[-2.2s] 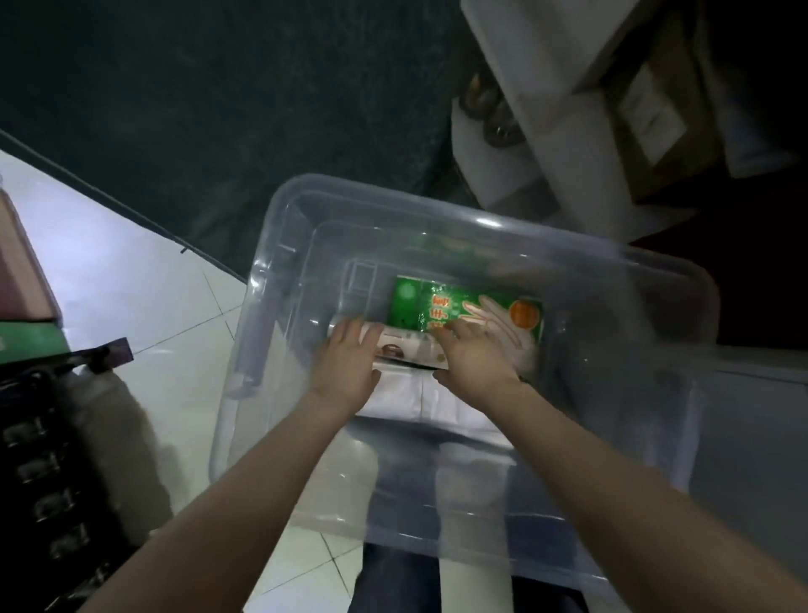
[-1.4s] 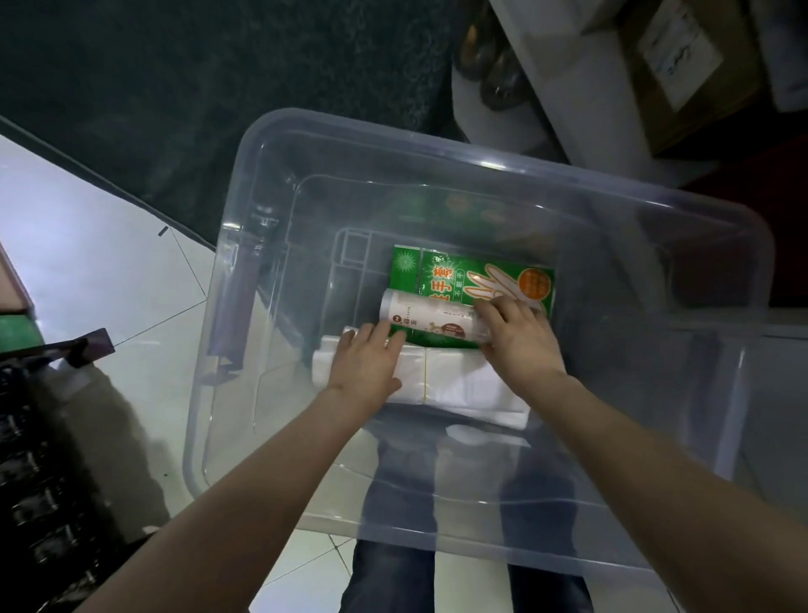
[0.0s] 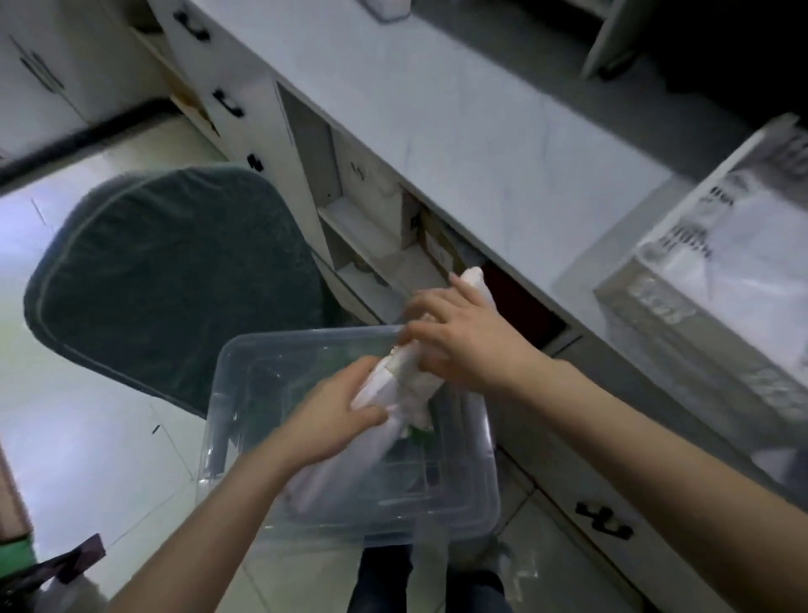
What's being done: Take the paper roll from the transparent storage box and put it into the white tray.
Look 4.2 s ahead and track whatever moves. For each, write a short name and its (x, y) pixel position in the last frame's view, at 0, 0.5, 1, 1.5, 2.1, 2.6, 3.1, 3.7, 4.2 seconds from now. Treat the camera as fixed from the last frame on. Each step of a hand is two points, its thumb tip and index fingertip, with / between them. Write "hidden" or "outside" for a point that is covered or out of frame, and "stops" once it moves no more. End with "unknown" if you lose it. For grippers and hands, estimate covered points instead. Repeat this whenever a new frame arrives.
rubber-banded white bag bundle: (379, 404) (709, 291) outside (777, 233) (767, 232) (767, 232) (767, 232) (767, 232) hidden
rubber-banded white bag bundle: (410, 386) (755, 263) outside outside outside outside outside outside hidden
loose stack of white bags: (751, 272) (751, 272) (751, 272) (751, 272) (769, 335) outside outside outside (782, 251)
left hand: (387, 409)/(394, 370) (682, 317)/(675, 258) outside (775, 224)/(754, 204) outside outside outside outside (797, 206)/(781, 171)
right hand: (422, 366)/(403, 338) (768, 227)/outside outside outside outside outside outside outside outside

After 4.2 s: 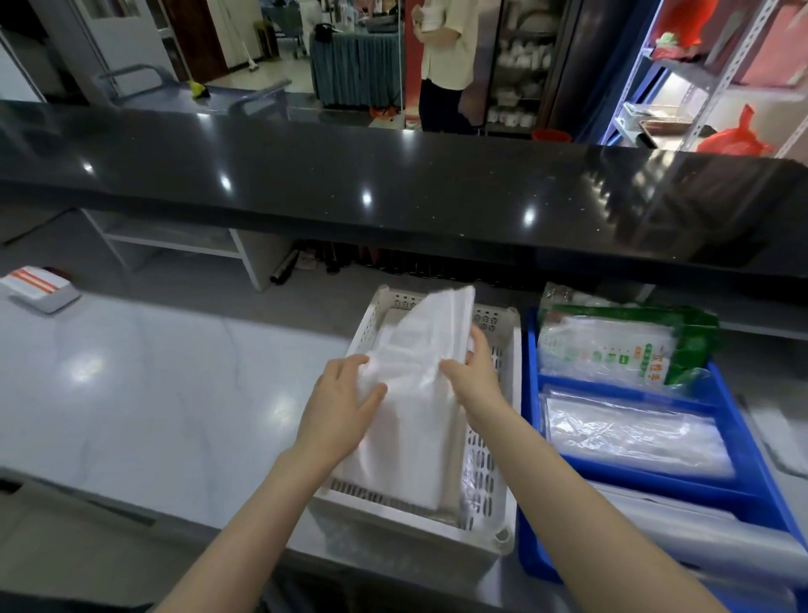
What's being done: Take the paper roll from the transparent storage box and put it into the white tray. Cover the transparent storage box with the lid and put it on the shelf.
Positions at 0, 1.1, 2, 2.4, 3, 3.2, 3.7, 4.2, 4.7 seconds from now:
left hand: (381, 383)/(366, 356) (216, 570)/(208, 539) outside outside outside outside outside outside outside
right hand: (441, 364)/(467, 321) (290, 499)/(286, 463) outside outside outside unknown

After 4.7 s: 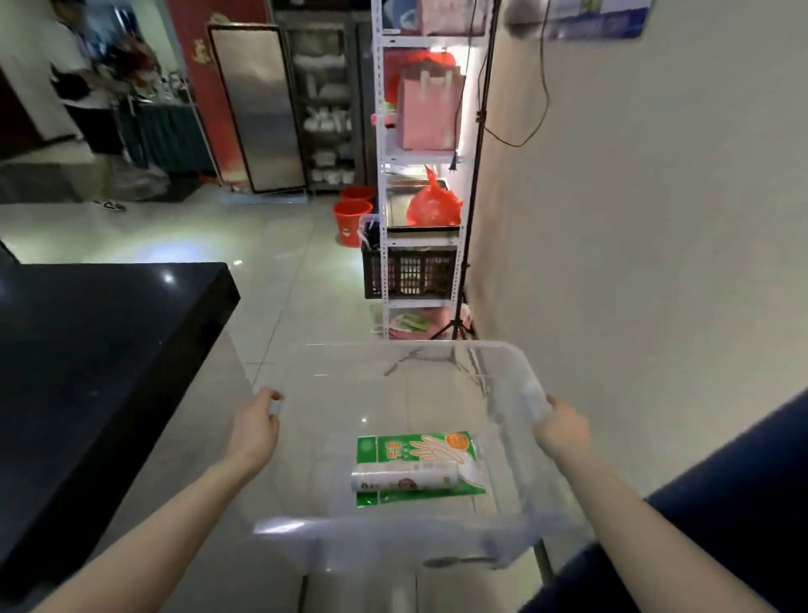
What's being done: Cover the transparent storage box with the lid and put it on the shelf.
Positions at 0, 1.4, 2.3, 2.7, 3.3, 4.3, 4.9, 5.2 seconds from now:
transparent storage box: (407, 455) (286, 221) (309, 187) (318, 194) (334, 240) (344, 264) stops
transparent box lid: hidden hidden hidden (382, 237) (382, 237) (380, 240) (353, 235) (346, 239)
small white labeled roll: (404, 478) (285, 234) (308, 195) (321, 201) (335, 247) (344, 270) stops
green pack of disposable gloves: (417, 461) (289, 232) (314, 196) (329, 205) (342, 251) (351, 274) stops
left hand: (267, 417)/(276, 402) (223, 213)/(223, 210) (274, 170)/(277, 167) (302, 174)/(307, 172) (329, 217)/(333, 215) (347, 224)/(353, 221) (345, 217)/(349, 205) (344, 217)/(350, 206)
right hand: (529, 399)/(534, 407) (331, 202)/(332, 204) (339, 188)/(346, 189) (329, 195)/(337, 198) (333, 247)/(341, 250) (358, 228)/(362, 229) (326, 229)/(330, 225) (316, 239)/(318, 228)

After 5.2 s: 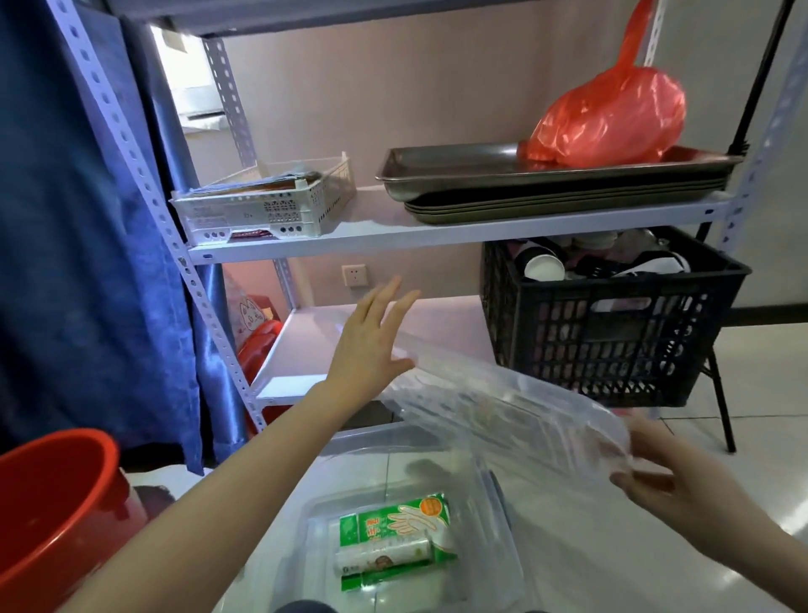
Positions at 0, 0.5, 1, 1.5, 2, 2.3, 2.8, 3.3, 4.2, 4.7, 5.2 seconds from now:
transparent storage box: (385, 525) (385, 525) (385, 525) (385, 525) (385, 525) (372, 548) (373, 547) (358, 474) (366, 344) (371, 343) (372, 333)
transparent box lid: (486, 404) (388, 433) (369, 523) (375, 524) (373, 526) (371, 528) (374, 532) (360, 454) (373, 303) (365, 299) (377, 286)
small white labeled roll: (383, 555) (383, 555) (383, 555) (383, 555) (383, 555) (378, 556) (379, 557) (365, 488) hidden hidden hidden
green pack of disposable gloves: (395, 532) (395, 532) (395, 532) (395, 532) (395, 532) (390, 535) (391, 535) (382, 467) (389, 346) (388, 342) (389, 333)
left hand: (412, 362)/(413, 302) (320, 425)/(328, 433) outside/(288, 588) (220, 606)/(215, 574) (248, 545)/(213, 555) (247, 546)/(235, 550) (242, 581)/(219, 558) (197, 494)/(192, 467) (237, 294)/(239, 295) (303, 325)/(298, 311) (312, 300)/(305, 284)
right hand: (616, 482)/(595, 436) (556, 449)/(529, 423) (485, 537)/(485, 490) (490, 530)/(493, 497) (473, 491)/(513, 484) (475, 498)/(496, 487) (483, 526)/(503, 494) (492, 447)/(504, 408) (472, 279)/(486, 270) (444, 276)/(452, 266) (421, 294)/(421, 273)

